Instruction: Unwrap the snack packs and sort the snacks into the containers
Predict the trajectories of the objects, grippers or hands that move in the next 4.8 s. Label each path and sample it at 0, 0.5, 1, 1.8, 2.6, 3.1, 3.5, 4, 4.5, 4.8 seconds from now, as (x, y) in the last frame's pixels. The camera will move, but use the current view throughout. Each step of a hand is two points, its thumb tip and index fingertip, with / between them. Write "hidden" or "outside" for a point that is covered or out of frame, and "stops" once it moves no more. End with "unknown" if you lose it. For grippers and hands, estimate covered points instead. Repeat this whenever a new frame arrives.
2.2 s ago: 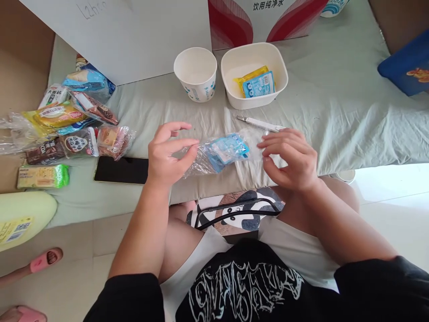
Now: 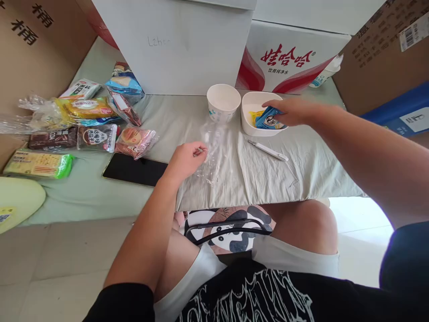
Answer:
clear plastic wrap: (216, 157) (226, 179) (232, 153) (245, 149) (234, 163) (240, 168) (242, 162) (243, 186) (243, 189) (242, 167)
left hand: (207, 154)/(207, 155) (224, 190)/(208, 182) (212, 147)/(195, 149) (200, 137)/(178, 117) (215, 152)/(206, 151) (203, 148)/(200, 145) (199, 141)/(190, 139) (201, 158)/(201, 146) (216, 136)/(217, 128) (247, 163)/(239, 157)
right hand: (269, 113)/(268, 107) (240, 135)/(234, 119) (284, 168)/(282, 177) (298, 137)/(317, 114) (256, 164)/(261, 161) (273, 149)/(273, 153) (296, 147)/(288, 153) (306, 169)/(278, 164) (243, 177)/(246, 176) (253, 161)/(254, 161)

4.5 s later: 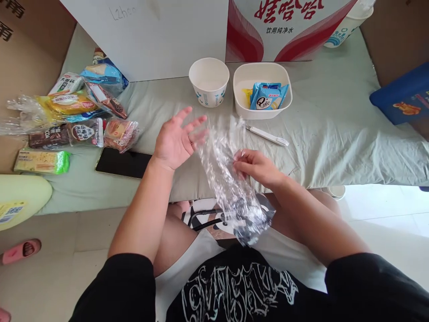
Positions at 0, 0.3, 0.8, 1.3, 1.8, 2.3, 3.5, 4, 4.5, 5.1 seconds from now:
clear plastic wrap: (229, 181) (230, 157) (235, 163) (231, 164) (243, 149) (234, 151) (223, 70) hidden hidden hidden
pink and brown snack packets: (121, 134) (121, 134) (121, 134) (121, 134) (121, 134) (121, 134) (121, 134) (121, 134) (125, 132) (234, 131)
clear plastic wrap: hidden hidden hidden hidden hidden hidden hidden hidden (120, 135) (231, 131)
left hand: (191, 124)/(199, 114) (233, 152)/(228, 146) (216, 149)/(217, 153) (222, 149)/(213, 130) (237, 150)/(233, 140) (223, 151)/(220, 146) (210, 136)/(211, 140) (200, 139)/(201, 145) unknown
right hand: (229, 168)/(235, 166) (242, 149)/(244, 149) (252, 139)/(245, 135) (236, 154)/(242, 152) (248, 147)/(253, 147) (248, 145)/(250, 146) (223, 88)/(234, 82) (182, 79)/(186, 69) (120, 138)/(120, 124) (248, 127)/(237, 137)

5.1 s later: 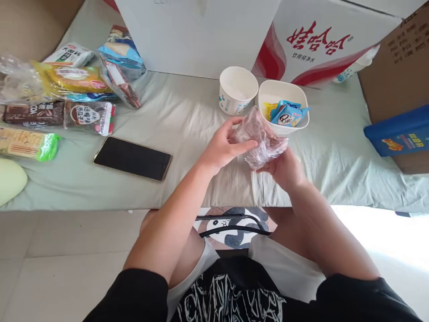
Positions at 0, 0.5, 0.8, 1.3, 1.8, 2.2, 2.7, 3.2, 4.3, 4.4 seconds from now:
pink and brown snack packets: (259, 140) (227, 134) (239, 139) (240, 134) (218, 117) (233, 144) (244, 150) (251, 147) (284, 153) (284, 153)
clear plastic wrap: (259, 140) (228, 134) (241, 138) (242, 133) (220, 117) (241, 146) (245, 150) (249, 151) (229, 119) (229, 118)
white utility knife: hidden (283, 142) (269, 145) (261, 139) (266, 149) (285, 142) (274, 135) stops
left hand: (259, 142)/(247, 122) (227, 135)/(221, 120) (244, 142)/(234, 125) (242, 145)/(240, 121) (220, 121)/(209, 104) (239, 146)/(231, 130) (211, 131)/(209, 120) (237, 152)/(233, 153) (165, 101)/(189, 105) (157, 101)/(183, 101)
right hand: (280, 139)/(260, 147) (279, 150)/(277, 147) (265, 151)/(255, 153) (258, 151)/(252, 152) (263, 157)/(256, 155) (281, 151)/(278, 139) (286, 154)/(283, 152) (264, 169)/(261, 170) (314, 141)/(273, 136) (316, 141)/(274, 135)

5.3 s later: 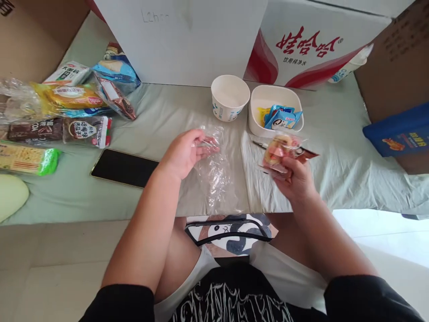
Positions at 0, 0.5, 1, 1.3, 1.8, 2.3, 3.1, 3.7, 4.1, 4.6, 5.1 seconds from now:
pink and brown snack packets: (286, 156) (287, 90) (283, 94) (272, 97) (279, 96) stops
clear plastic wrap: (216, 170) (207, 168) (199, 165) (199, 165) (216, 183) (229, 150) (241, 147) (245, 155) (248, 166) (251, 163) (253, 197)
left hand: (206, 132)/(197, 141) (210, 128)/(205, 139) (209, 126)/(205, 138) (210, 127)/(206, 138) (219, 142)/(206, 158) (197, 125)/(207, 148) (211, 158)/(210, 141) (213, 151)/(211, 142) (200, 144)/(194, 146) (208, 134)/(199, 143) (215, 161)/(217, 146)
right hand: (281, 157)/(290, 143) (287, 106)/(281, 82) (283, 92)/(282, 89) (277, 93)/(279, 94) (252, 163)/(246, 151) (253, 168)/(247, 164) (269, 155)/(293, 122) (274, 155)/(273, 156) (296, 156)/(304, 161) (299, 156)/(304, 162) (310, 147)/(278, 150)

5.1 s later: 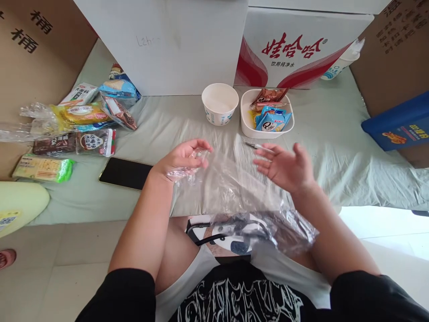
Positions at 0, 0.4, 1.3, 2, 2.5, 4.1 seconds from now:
clear plastic wrap: (241, 197) (228, 178) (234, 169) (242, 171) (244, 150) hidden
left hand: (204, 164)/(207, 150) (187, 126)/(207, 129) (226, 152)/(217, 154) (221, 154)/(220, 160) (240, 164)/(234, 151) (212, 169)/(219, 170)
right hand: (291, 147)/(266, 151) (233, 173)/(238, 172) (249, 162)/(252, 149) (262, 158)/(256, 168) (254, 163)/(260, 164) unknown

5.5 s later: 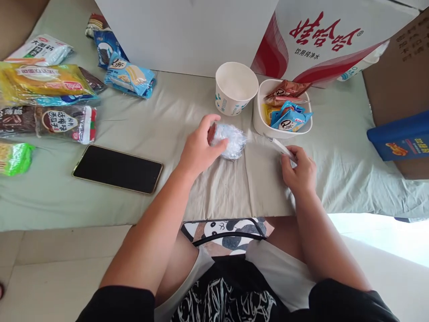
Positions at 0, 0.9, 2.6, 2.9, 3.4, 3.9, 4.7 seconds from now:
white utility knife: (282, 148) (273, 146) (279, 155) stops
brown and blue snack packets: (228, 140) (226, 141) (242, 164) (240, 160) (243, 163) (301, 143) (321, 98)
clear plastic wrap: (229, 140) (227, 140) (232, 189) (225, 185) (223, 188) (231, 174) (229, 163)
left hand: (226, 146)/(222, 123) (221, 149)/(221, 129) (216, 203)/(208, 204) (221, 169)/(221, 149) (216, 150)/(222, 152) (206, 149)/(212, 147) (209, 147)/(216, 147)

